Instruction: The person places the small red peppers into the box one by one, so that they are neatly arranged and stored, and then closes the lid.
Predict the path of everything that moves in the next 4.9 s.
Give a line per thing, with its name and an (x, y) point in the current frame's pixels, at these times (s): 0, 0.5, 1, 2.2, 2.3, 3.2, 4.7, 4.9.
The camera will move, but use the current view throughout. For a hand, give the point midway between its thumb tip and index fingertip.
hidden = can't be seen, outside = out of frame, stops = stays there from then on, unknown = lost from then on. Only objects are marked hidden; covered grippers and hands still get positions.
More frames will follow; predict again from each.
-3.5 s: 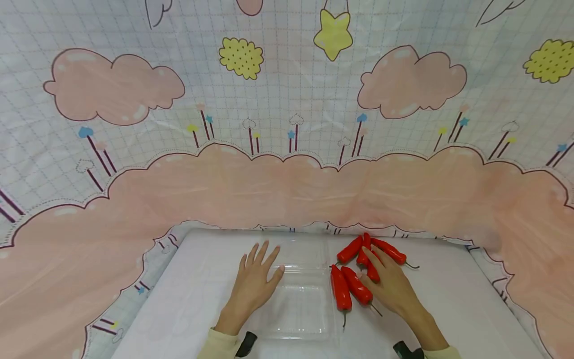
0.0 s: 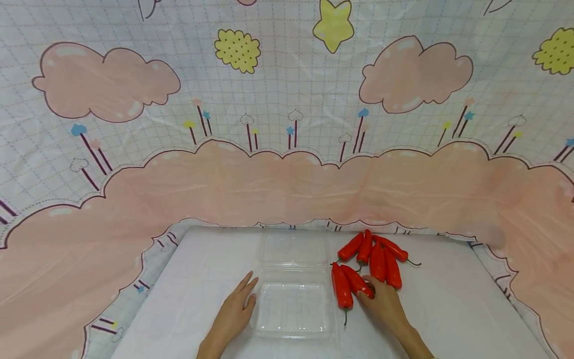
small red pepper: (356, 282) (358, 278) (359, 273) (333, 271) (332, 270) (303, 274) (284, 303) (282, 309)
right hand: (354, 287) (357, 284) (357, 278) (334, 275) (332, 275) (305, 278) (286, 305) (284, 309)

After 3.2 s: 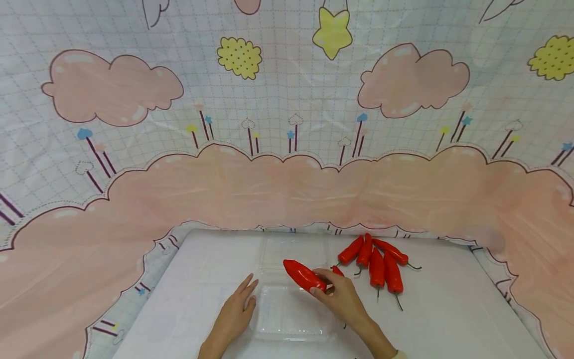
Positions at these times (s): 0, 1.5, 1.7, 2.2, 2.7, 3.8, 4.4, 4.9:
small red pepper: (303, 276) (284, 305) (282, 311) (282, 320) stops
right hand: (305, 281) (286, 307) (284, 312) (284, 319) (283, 313) (312, 279) (329, 273) (344, 270)

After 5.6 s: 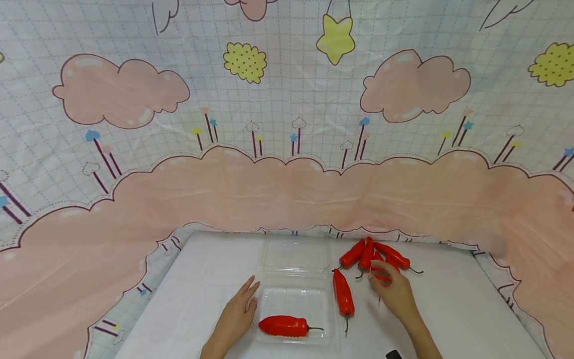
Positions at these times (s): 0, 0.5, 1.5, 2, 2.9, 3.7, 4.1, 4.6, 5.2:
right hand: (364, 269) (374, 268) (389, 271) (391, 275) (391, 276) (393, 277) (394, 273) (391, 267) (384, 267)

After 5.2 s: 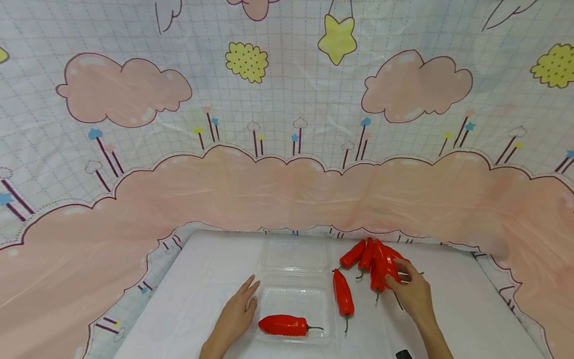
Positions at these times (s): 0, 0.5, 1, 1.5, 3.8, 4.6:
small red pepper: (387, 264) (379, 264) (370, 266) (358, 268) (299, 285) (288, 296)
right hand: (384, 268) (377, 268) (368, 271) (357, 272) (299, 289) (290, 298)

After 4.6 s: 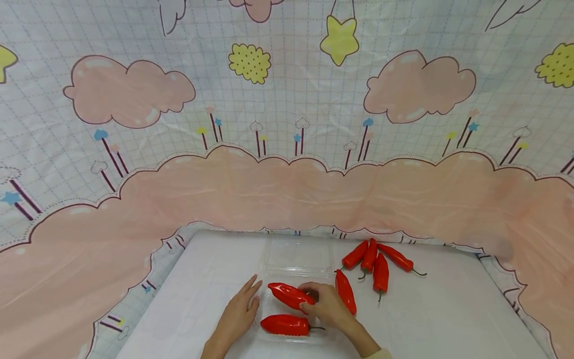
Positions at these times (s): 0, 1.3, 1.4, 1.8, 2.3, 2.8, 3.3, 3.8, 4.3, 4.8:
small red pepper: (291, 296) (287, 309) stops
right hand: (292, 298) (290, 309) (290, 309) (288, 305) (291, 299) (299, 296) (311, 286) (329, 276) (344, 270) (357, 266)

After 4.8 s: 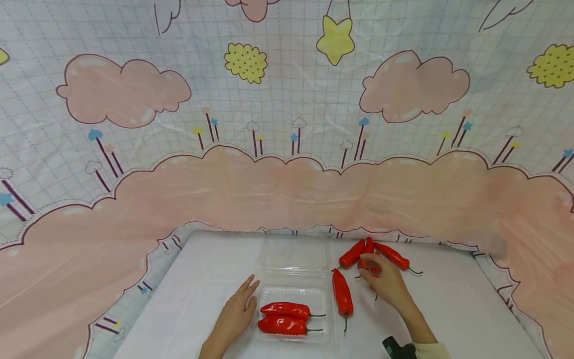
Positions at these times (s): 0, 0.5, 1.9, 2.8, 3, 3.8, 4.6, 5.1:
right hand: (354, 265) (365, 263) (372, 267) (373, 270) (373, 271) (374, 268) (370, 261) (362, 261)

